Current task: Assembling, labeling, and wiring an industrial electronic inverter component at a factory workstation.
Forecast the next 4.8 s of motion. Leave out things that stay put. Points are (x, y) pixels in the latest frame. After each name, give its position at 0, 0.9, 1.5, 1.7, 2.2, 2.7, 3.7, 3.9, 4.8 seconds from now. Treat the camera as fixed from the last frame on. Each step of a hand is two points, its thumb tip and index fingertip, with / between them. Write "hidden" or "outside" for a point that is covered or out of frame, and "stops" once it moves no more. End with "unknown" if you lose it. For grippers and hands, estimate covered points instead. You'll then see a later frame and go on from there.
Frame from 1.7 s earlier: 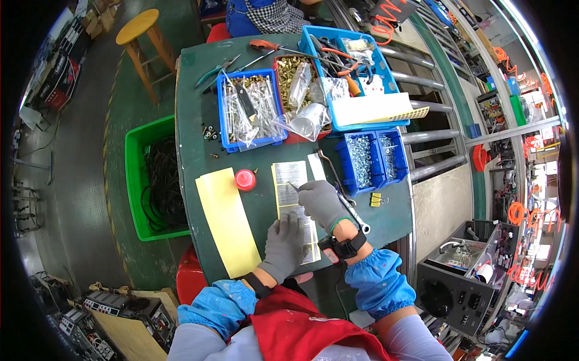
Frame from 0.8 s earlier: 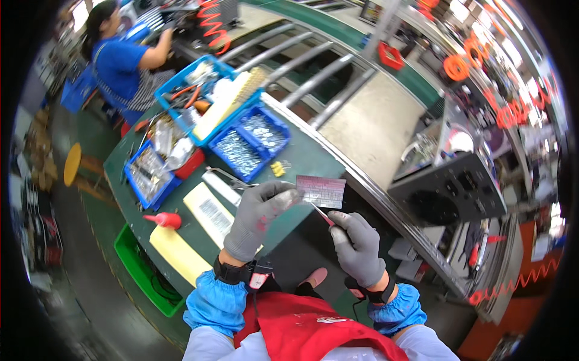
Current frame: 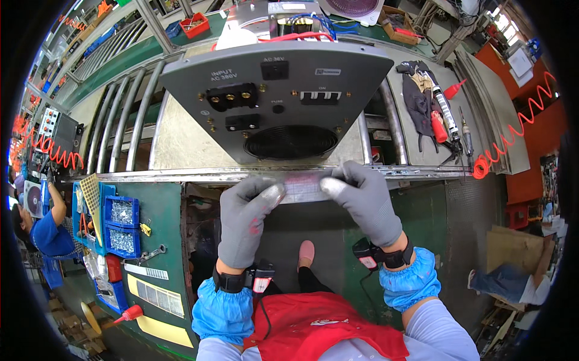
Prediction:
silver printed label sticker: (303, 187) (317, 118) (315, 117) (317, 114) (315, 116) stops
metal tweezers: hidden (366, 118) (368, 121) (370, 120) (372, 125) (372, 126) (334, 241) (282, 268) (160, 290)
left hand: (275, 188)/(281, 188) (293, 119)/(284, 112) (296, 118)/(289, 117) unknown
right hand: (324, 185)/(327, 182) (339, 118)/(342, 107) (339, 117)/(345, 106) (340, 117)/(346, 107) (340, 118)/(346, 107) (340, 117)/(346, 110) (332, 243)/(330, 239) (290, 276)/(283, 268) (183, 323)/(171, 316)

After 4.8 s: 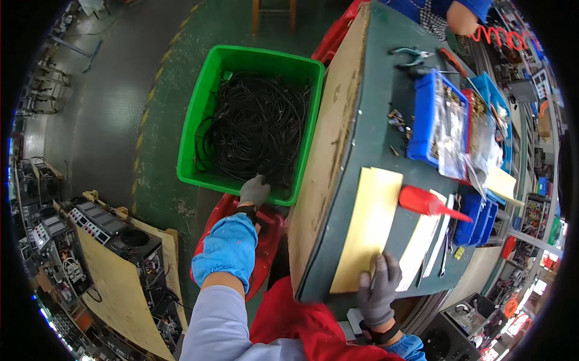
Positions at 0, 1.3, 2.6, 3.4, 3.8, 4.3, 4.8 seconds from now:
black power cable: (260, 171) (221, 259) (346, 356) outside outside outside outside
left hand: (266, 183)/(262, 181) (199, 219)/(219, 228) (415, 360)/(409, 358) outside outside outside outside
right hand: (369, 278)/(382, 259) (357, 270)/(371, 250) outside outside outside outside outside

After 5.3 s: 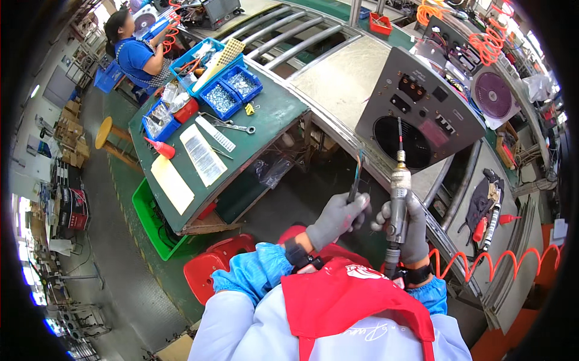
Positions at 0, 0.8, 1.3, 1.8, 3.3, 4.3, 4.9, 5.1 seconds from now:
black power cable: (353, 192) (374, 125) (377, 128) (379, 126) (376, 126) (376, 101) (383, 114) (381, 112)
pneumatic screwdriver: (398, 208) (407, 11) (403, 5) (397, 15) outside (460, 86) (496, 9) (475, 25)
left hand: (367, 197)/(369, 211) (384, 133)/(388, 152) (384, 139)/(388, 153) (387, 137)/(392, 153) (385, 134)/(389, 154) (388, 110)/(387, 128) (393, 125)/(384, 141) (394, 126)/(384, 142)
right hand: (415, 195)/(389, 207) (371, 160)/(395, 160) (370, 163)/(395, 163) (369, 166)/(395, 164) (394, 160)/(380, 152) (372, 162)/(385, 154) (413, 168)/(386, 152) (404, 165)/(368, 153)

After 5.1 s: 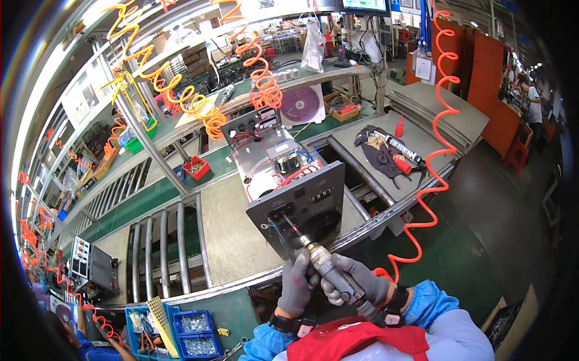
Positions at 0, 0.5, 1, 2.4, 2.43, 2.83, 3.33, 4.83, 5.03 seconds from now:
black power cable: (289, 254) (289, 257) (290, 258) (288, 263) (289, 264) (254, 248) (260, 254) (272, 265) (271, 263)
pneumatic screwdriver: (335, 274) (332, 276) (331, 274) (333, 277) (333, 278) (333, 289) (328, 280) stops
left hand: (306, 250)/(314, 261) (303, 253)/(315, 257) (305, 256)/(314, 264) (304, 258)/(316, 260) (305, 259)/(316, 261) (267, 240)/(283, 238) (272, 246)/(283, 251) (260, 254)/(289, 255) (262, 256)/(290, 257)
right hand: (338, 253)/(317, 277) (331, 258)/(315, 277) (327, 264)/(314, 262) (327, 265)/(314, 266) (327, 265)/(314, 266) (327, 292)/(317, 274) (319, 281)/(314, 262) (331, 262)/(316, 272) (329, 265)/(316, 272)

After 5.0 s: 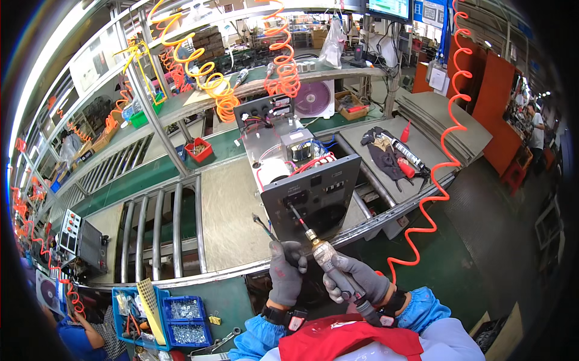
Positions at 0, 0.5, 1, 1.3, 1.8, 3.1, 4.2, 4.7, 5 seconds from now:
black power cable: (282, 250) (277, 236) (297, 230) (301, 230) (309, 227) (319, 243) stops
pneumatic screwdriver: (337, 271) (344, 275) (347, 273) (350, 268) (348, 263) (346, 266) (344, 267) (352, 293) (347, 301)
brass terminal screw: hidden (293, 203) (296, 203) (303, 200) (305, 201) hidden hidden hidden hidden
left hand: (269, 243)/(296, 246) (287, 236)/(297, 238) (305, 230)/(312, 234) (309, 233)/(314, 237) (315, 230)/(320, 232) (341, 296)/(344, 284) (348, 292)/(343, 276) (289, 262)/(294, 258) (278, 256)/(284, 256)
right hand: (338, 257)/(322, 263) (338, 275)/(329, 255) (343, 275)/(334, 254) (349, 264)/(336, 254) (347, 258)/(335, 252) (351, 251)/(334, 264) (341, 252)/(331, 256) (346, 297)/(334, 277) (343, 309)/(331, 287)

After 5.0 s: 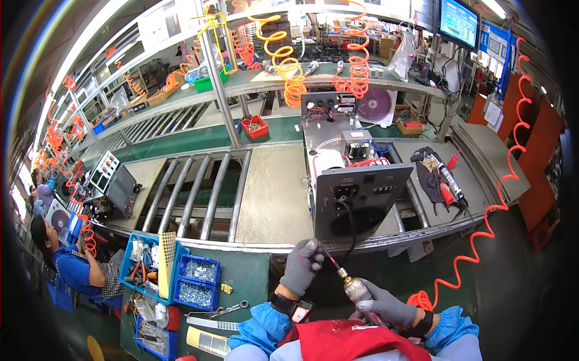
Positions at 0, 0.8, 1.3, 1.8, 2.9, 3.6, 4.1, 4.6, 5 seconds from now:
black power cable: (353, 240) (353, 240) (353, 240) (354, 235) (362, 240) (363, 241) (363, 241) (350, 224) (351, 228)
pneumatic screwdriver: (363, 300) (364, 295) (376, 293) (386, 283) (387, 277) (397, 256) (381, 261) (376, 262) (375, 262)
left hand: (313, 241)/(318, 242) (315, 229)/(324, 236) (325, 230)/(329, 235) (333, 210)/(332, 207) (337, 212)/(346, 216) (367, 268)/(372, 278) (372, 279)/(373, 286) (345, 208)/(345, 218) (348, 209)/(347, 221)
right hand: (358, 306)/(352, 283) (359, 303)/(357, 277) (378, 290)/(361, 288) (385, 282)/(374, 264) (387, 278)/(375, 257) (403, 248)/(387, 238) (384, 253)/(372, 241) (376, 256)/(367, 246) (374, 255)/(367, 245)

